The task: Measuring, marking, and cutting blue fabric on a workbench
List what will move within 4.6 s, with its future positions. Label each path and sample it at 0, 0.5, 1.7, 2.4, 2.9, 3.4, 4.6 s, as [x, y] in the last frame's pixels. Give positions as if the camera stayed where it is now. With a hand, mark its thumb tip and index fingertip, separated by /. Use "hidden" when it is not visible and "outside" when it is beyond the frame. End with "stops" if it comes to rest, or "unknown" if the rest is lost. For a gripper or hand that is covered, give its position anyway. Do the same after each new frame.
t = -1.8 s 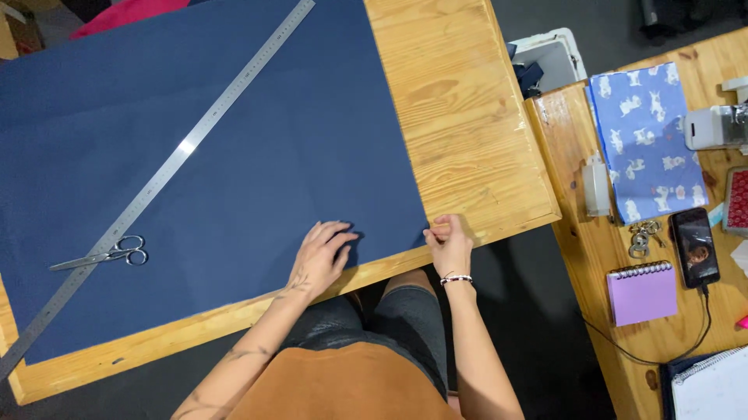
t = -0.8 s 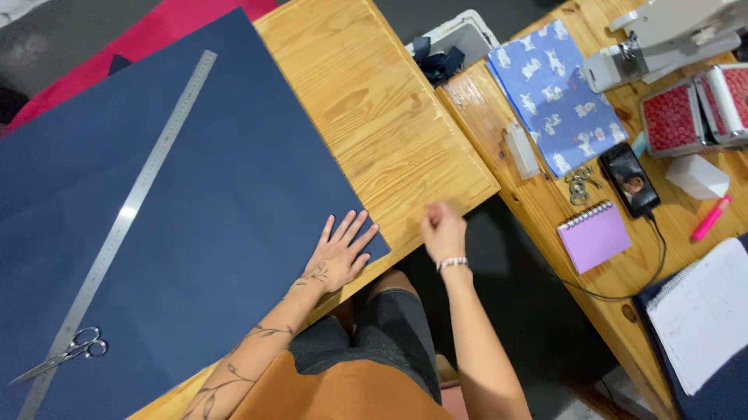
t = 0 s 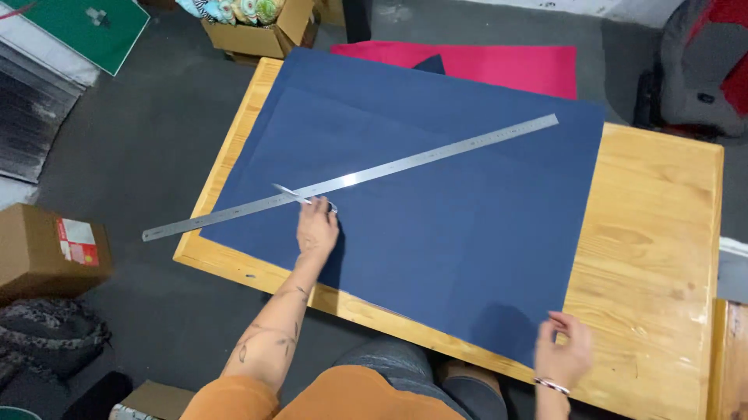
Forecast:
silver scissors: [305, 199] [470, 272] [526, 364] outside outside [533, 406] [508, 408]
navy blue fabric: [409, 192] [409, 192] [409, 192] [409, 192] [409, 192] [404, 194] [410, 209]
long steel ruler: [351, 180] [351, 180] [351, 180] [351, 180] [351, 180] [351, 180] [384, 162]
left hand: [330, 213]/[325, 199] [434, 262]/[447, 257] [501, 356]/[506, 351] [524, 371]/[553, 357] [523, 369]/[548, 351] [533, 376]/[550, 344] [526, 369]/[548, 332]
right hand: [554, 324]/[551, 315] [483, 287]/[485, 268] [522, 391]/[529, 379] outside outside outside/[491, 416] outside

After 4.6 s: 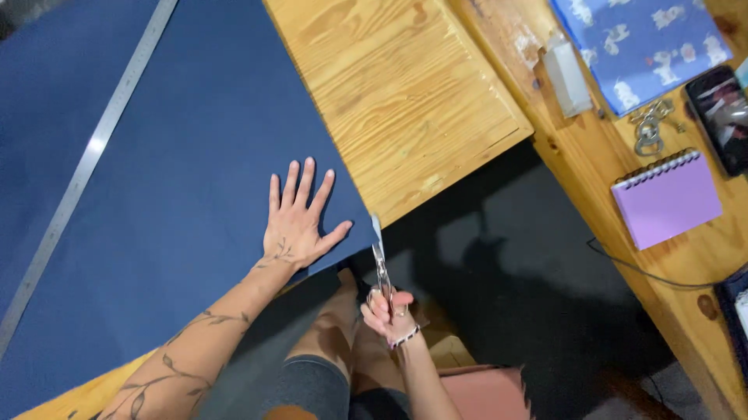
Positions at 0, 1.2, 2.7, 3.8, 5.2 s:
silver scissors: [381, 264] [377, 272] [371, 237] [370, 253] [374, 245]
navy blue fabric: [158, 187] [160, 205] [146, 215] [151, 226] [170, 234]
long steel ruler: [84, 169] [95, 196] [75, 212] [109, 219] [141, 234]
left hand: [350, 223]/[332, 171] [356, 282]/[342, 224] [324, 184]/[310, 140] [343, 235]/[333, 189] [348, 203]/[343, 162]
right hand: [406, 301]/[385, 311] [407, 302]/[376, 320] [394, 273]/[367, 290] [390, 281]/[366, 295] [396, 275]/[364, 288]

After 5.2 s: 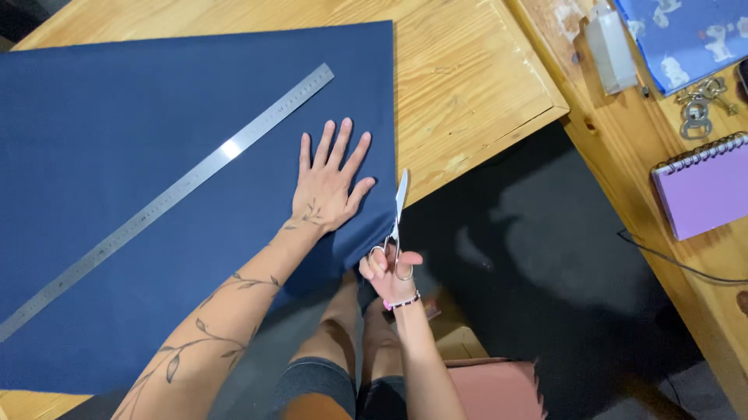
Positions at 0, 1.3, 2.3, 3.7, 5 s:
silver scissors: [396, 225] [404, 214] [406, 213] [415, 194] [425, 222]
navy blue fabric: [193, 204] [209, 212] [209, 204] [217, 208] [220, 203]
long steel ruler: [166, 199] [191, 217] [204, 213] [216, 222] [212, 223]
left hand: [374, 179]/[371, 135] [385, 224]/[387, 182] [404, 142]/[409, 102] [408, 170]/[416, 130] [401, 167]/[407, 128]
right hand: [419, 257]/[385, 269] [420, 246]/[392, 258] [415, 243]/[393, 258] [431, 220]/[401, 234] [439, 251]/[412, 265]

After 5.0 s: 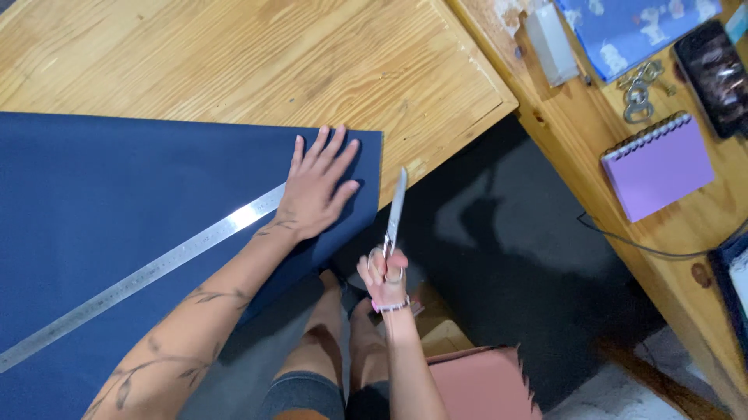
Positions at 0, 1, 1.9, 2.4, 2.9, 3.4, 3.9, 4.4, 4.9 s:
silver scissors: [392, 231] [398, 223] [372, 284] [332, 359] [320, 370] [328, 324] [327, 315] [325, 304] [323, 283]
navy blue fabric: [164, 245] [128, 186] [105, 194] [111, 231] [117, 231] [152, 230] [157, 229] [155, 223] [154, 221]
long steel ruler: [158, 268] [68, 164] outside outside outside [59, 203] [72, 194] [60, 195] [62, 196]
left hand: [357, 183]/[358, 142] [68, 56]/[22, 24] [281, 317]/[283, 306] [297, 293]/[305, 290] [301, 309]/[305, 294] [263, 256]/[242, 207] stops
right hand: [407, 259]/[384, 275] [365, 235]/[365, 238] [338, 302]/[337, 304] [343, 410]/[329, 406] outside/[309, 415] [357, 368]/[309, 364] [345, 367]/[321, 366] [349, 351]/[314, 351] [339, 330]/[310, 326]

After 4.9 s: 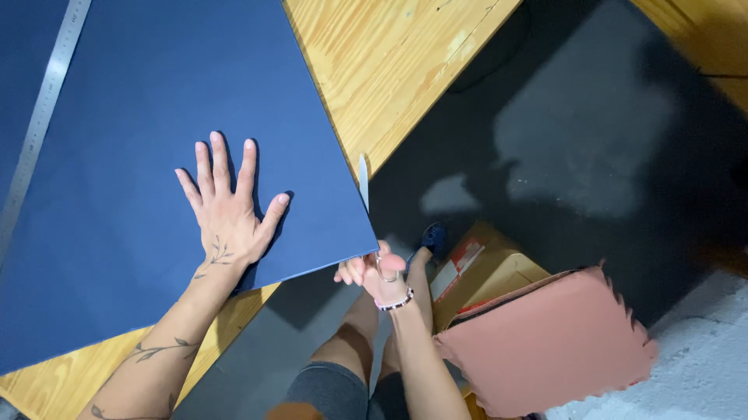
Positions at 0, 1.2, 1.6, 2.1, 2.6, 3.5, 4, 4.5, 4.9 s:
silver scissors: [369, 216] [371, 206] [374, 216] [370, 218] [378, 216] [381, 210] [383, 205] [388, 193] [390, 187]
navy blue fabric: [158, 169] [166, 177] [172, 186] [173, 176] [180, 172] [172, 172] [175, 185] [185, 199] [179, 203]
long steel ruler: [33, 146] [43, 158] [63, 155] [78, 152] [104, 154] [106, 152] [116, 170] [134, 188] [141, 194]
left hand: [289, 193]/[253, 141] [308, 238]/[276, 184] [317, 268]/[289, 211] [318, 300]/[291, 235] [320, 334]/[301, 261] [324, 139]/[308, 59] [332, 165]/[319, 88] [345, 190]/[338, 114] [345, 204]/[340, 132]
right hand: [399, 265]/[365, 268] [377, 268]/[364, 263] [358, 265]/[356, 253] [380, 261]/[359, 257] [403, 263]/[385, 260] [376, 262]/[362, 258] [425, 246]/[390, 233] [363, 249]/[360, 251] [370, 238]/[360, 236]

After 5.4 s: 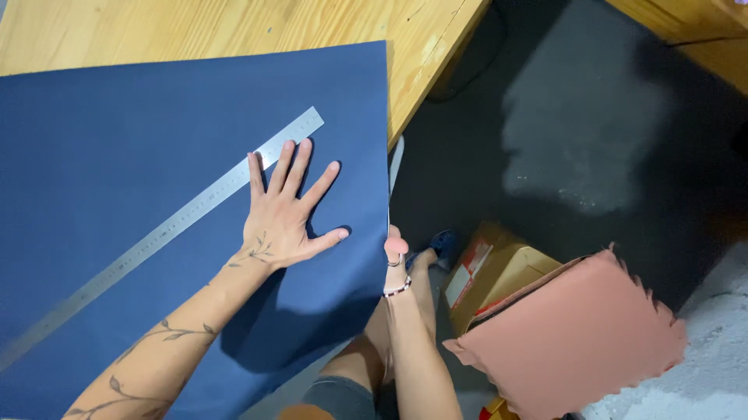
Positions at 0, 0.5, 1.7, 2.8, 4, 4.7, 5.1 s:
silver scissors: [392, 189] [391, 171] [410, 138] [398, 152] [446, 175] [454, 172] [407, 164]
navy blue fabric: [193, 233] [195, 223] [211, 201] [232, 187] [189, 154] [200, 141] [196, 142]
long steel ruler: [158, 239] [161, 231] [178, 221] [190, 219] [168, 175] stops
left hand: [351, 232]/[341, 164] [349, 233]/[339, 163] [360, 255]/[355, 182] [350, 256]/[352, 186] [402, 147]/[385, 128] [380, 144]/[372, 151] [384, 145]/[374, 152]
right hand: [379, 240]/[359, 235] [388, 215]/[356, 202] [401, 161]/[376, 174] [399, 198]/[370, 198] [426, 188]/[400, 201] [433, 195]/[420, 212] [423, 197]/[393, 225]

